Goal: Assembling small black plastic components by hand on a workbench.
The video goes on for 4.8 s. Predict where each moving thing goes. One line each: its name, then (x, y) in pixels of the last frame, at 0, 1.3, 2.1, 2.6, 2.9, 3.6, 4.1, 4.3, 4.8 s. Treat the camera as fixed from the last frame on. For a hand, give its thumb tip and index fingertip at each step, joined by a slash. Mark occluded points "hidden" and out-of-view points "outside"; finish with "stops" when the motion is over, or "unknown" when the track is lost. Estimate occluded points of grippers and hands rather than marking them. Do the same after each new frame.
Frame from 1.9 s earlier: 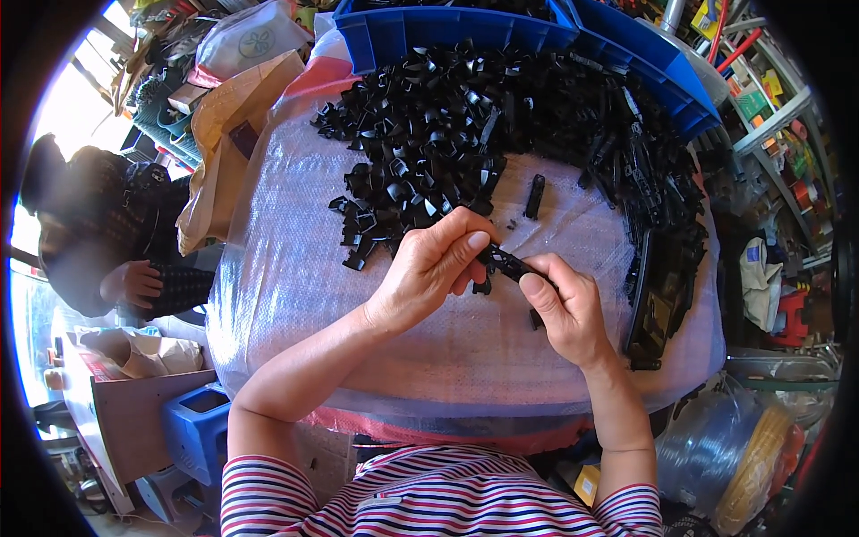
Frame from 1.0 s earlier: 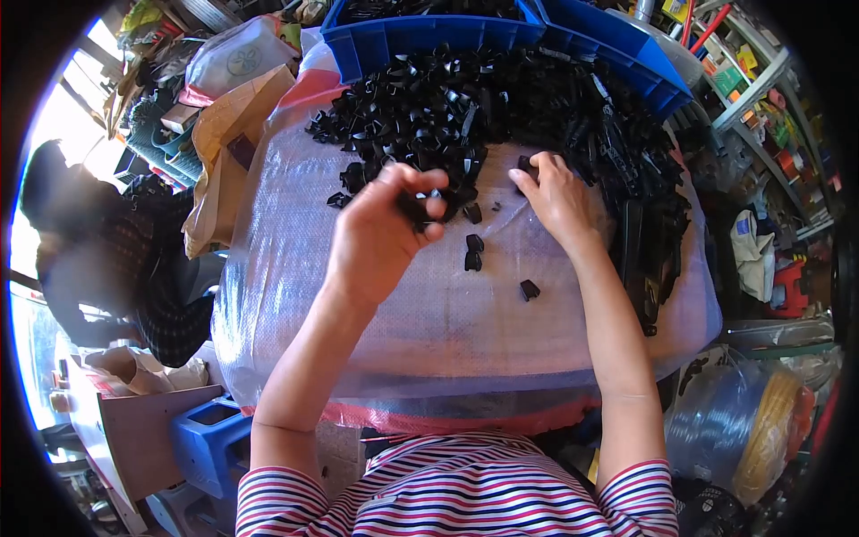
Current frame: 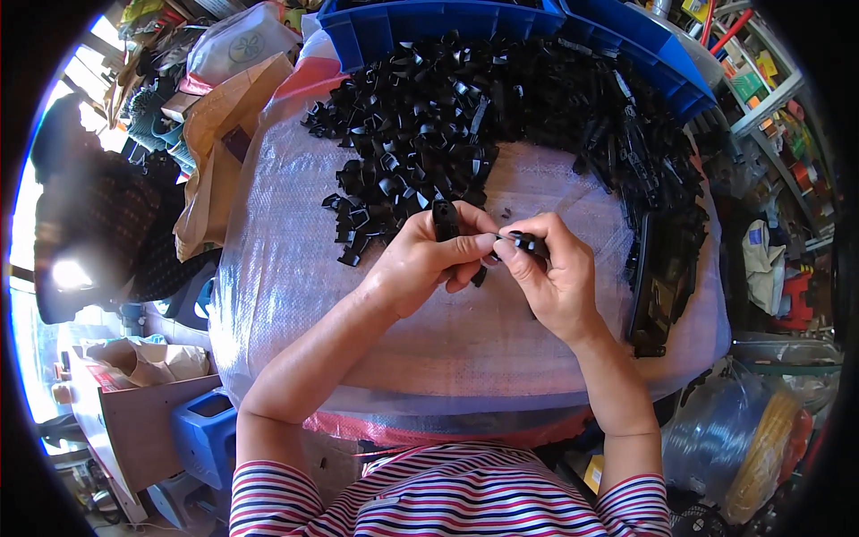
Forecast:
long black plastic part: (446, 226) (434, 216) (436, 214) (474, 284) (447, 248) (399, 214) (403, 229) stops
long black plastic part: (528, 244) (469, 208) (449, 214) (487, 275) (462, 242) (414, 207) (417, 212) stops
long black plastic part: hidden hidden (575, 220) (539, 295) (536, 244) (507, 243) (499, 249) (500, 248) (458, 209)
left hand: (492, 240)/(486, 241) (474, 207)/(487, 208) (480, 238)/(486, 224) (477, 280)/(488, 258) (468, 264)/(481, 247) (457, 211)/(455, 212) (467, 221)/(460, 223) (467, 219)/(460, 222) (461, 213)/(468, 203)
right hand: (499, 247)/(509, 234) (494, 218)/(488, 227) (553, 234)/(560, 213) (533, 312)/(535, 281) (518, 258)/(521, 219) (508, 252)/(504, 238) (498, 258)/(502, 253) (498, 258)/(504, 252) (475, 220)/(472, 224)

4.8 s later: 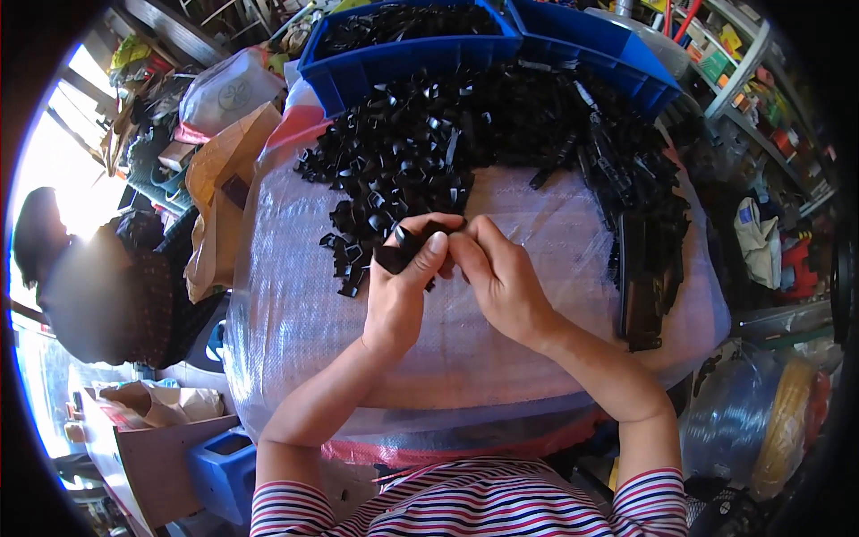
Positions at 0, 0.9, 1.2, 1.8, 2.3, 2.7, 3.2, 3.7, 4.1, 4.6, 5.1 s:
long black plastic part: hidden hidden hidden (492, 218) (498, 228) (508, 225) (480, 235) (480, 238) (461, 242) (390, 211) (489, 273)
small black plastic clip: hidden hidden hidden hidden (451, 200) (448, 196) (447, 227) (450, 229) hidden hidden hidden
left hand: (442, 237)/(449, 227) outside/(354, 8) (352, 184)/(348, 175) (373, 283)/(370, 257) (444, 202)/(451, 184) (432, 198)/(437, 200) (428, 208)/(435, 213) (433, 218)/(437, 219) (433, 228)/(434, 225) (384, 189)/(398, 186) (475, 264)/(482, 243)
right hand: (456, 241)/(455, 246) (523, 219)/(521, 218) (544, 190)/(535, 175) (508, 221)/(489, 203) (509, 230)/(505, 218) (512, 229)/(510, 214) (472, 241)/(470, 222) (472, 239)/(474, 235) (447, 240)/(456, 243) (500, 176)/(503, 160) (523, 199)/(529, 188)

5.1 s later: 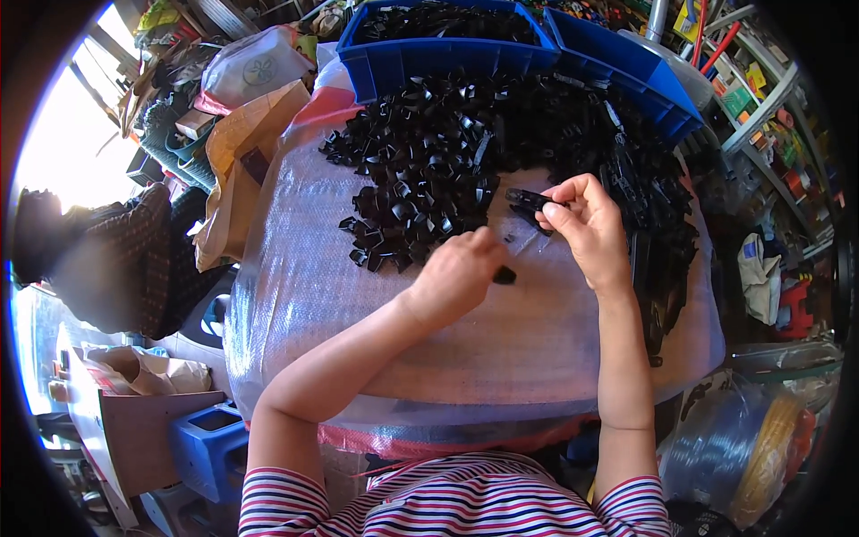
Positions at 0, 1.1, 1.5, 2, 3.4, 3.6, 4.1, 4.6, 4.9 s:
long black plastic part: (502, 275) (419, 213) (414, 216) (425, 213) (397, 218) (402, 223) (412, 240) (420, 249) (418, 232)
long black plastic part: (532, 201) (501, 236) (496, 239) (454, 208) (417, 206) (419, 209) (427, 222) (436, 239) (427, 226)
long black plastic part: (528, 219) (528, 219) (528, 219) (528, 219) (486, 237) (486, 239) (475, 249) (454, 236) (434, 220)
left hand: (490, 265)/(499, 246) (455, 209)/(467, 205) (455, 208)/(464, 206) (451, 201)/(472, 203) (444, 210)/(450, 209) (447, 217)/(453, 213) (454, 224)/(457, 223) (433, 211)/(444, 212) (423, 197)/(429, 189)
right hand: (545, 207)/(552, 198) (499, 244)/(505, 224) (496, 246)/(502, 251) (476, 223)/(479, 225) (491, 244)/(490, 234) (487, 249)/(486, 240) (478, 249)/(480, 252) (502, 199)/(509, 193) (513, 213)/(514, 190)

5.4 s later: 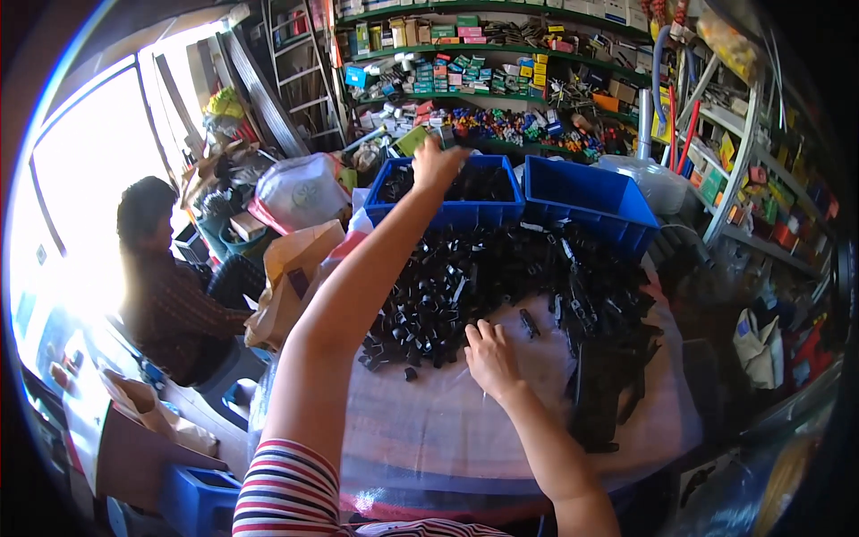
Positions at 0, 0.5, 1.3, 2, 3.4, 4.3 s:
small black plastic clip: hidden hidden hidden (369, 332) (438, 344) hidden
left hand: (465, 151)/(436, 135) (438, 245)/(435, 208) (310, 359)/(298, 332) (374, 334)/(371, 325) (424, 329)/(434, 337) (448, 345)/(448, 339)
right hand: (469, 348)/(470, 326) (468, 340)/(470, 324) (485, 343)/(485, 321) (492, 351)/(500, 326) (457, 353)/(459, 352) (463, 354)/(460, 368)

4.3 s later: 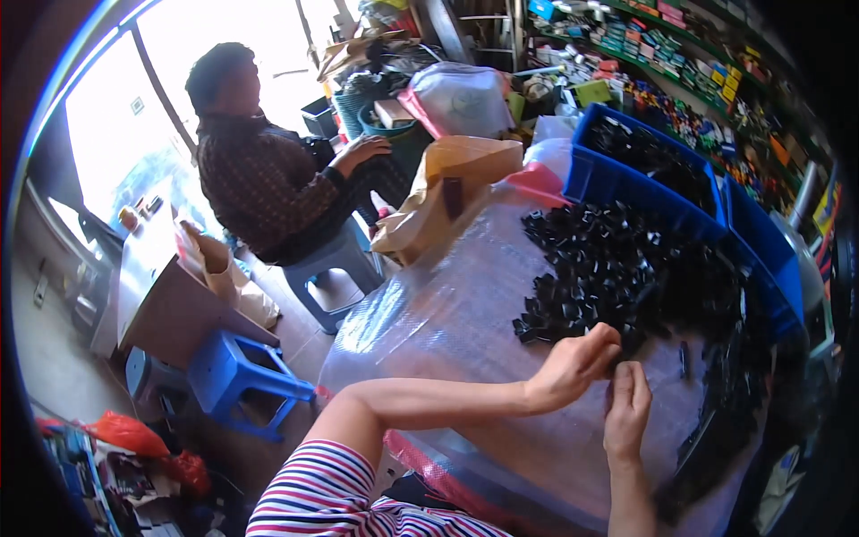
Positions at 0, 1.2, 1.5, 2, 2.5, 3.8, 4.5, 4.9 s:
long black plastic part: (620, 362) (618, 357) (617, 358) (609, 359) (602, 361) (592, 363) stops
left hand: (616, 350)/(616, 342) (616, 342)/(617, 350) (616, 342)/(618, 349) (601, 359)/(606, 329) (432, 452)/(437, 461) (463, 483)/(466, 484) unknown
right hand: (623, 366)/(610, 377) (615, 363)/(606, 377) (615, 364)/(606, 375) (601, 368)/(600, 380) (599, 367)/(594, 381) (586, 365)/(586, 381) stops

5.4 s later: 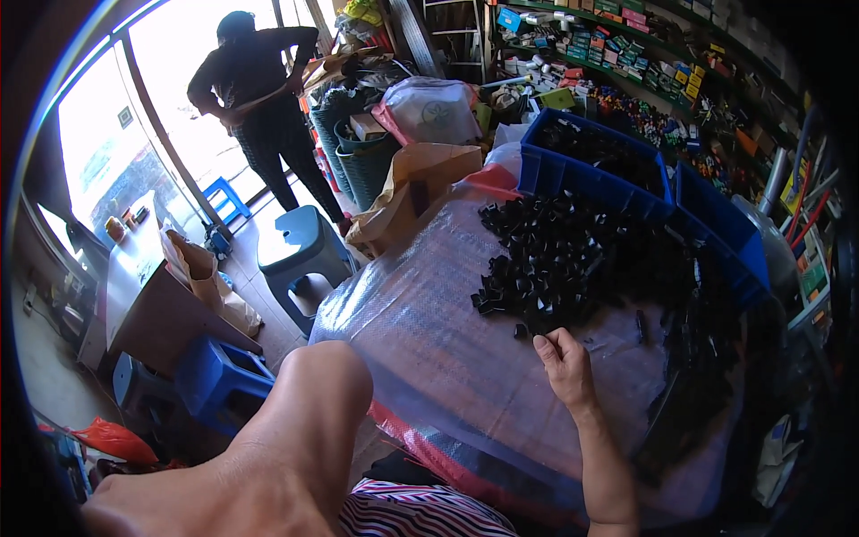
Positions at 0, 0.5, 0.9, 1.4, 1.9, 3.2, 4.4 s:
long black plastic part: (546, 334) (546, 334) (545, 337) (545, 336) (544, 336) (537, 338) (444, 284)
right hand: (539, 338)/(545, 349) (537, 337)/(545, 350) (537, 338)/(545, 351) (536, 339)/(545, 352) (535, 340)/(545, 353) (530, 341)/(541, 352) (628, 334)/(638, 321)

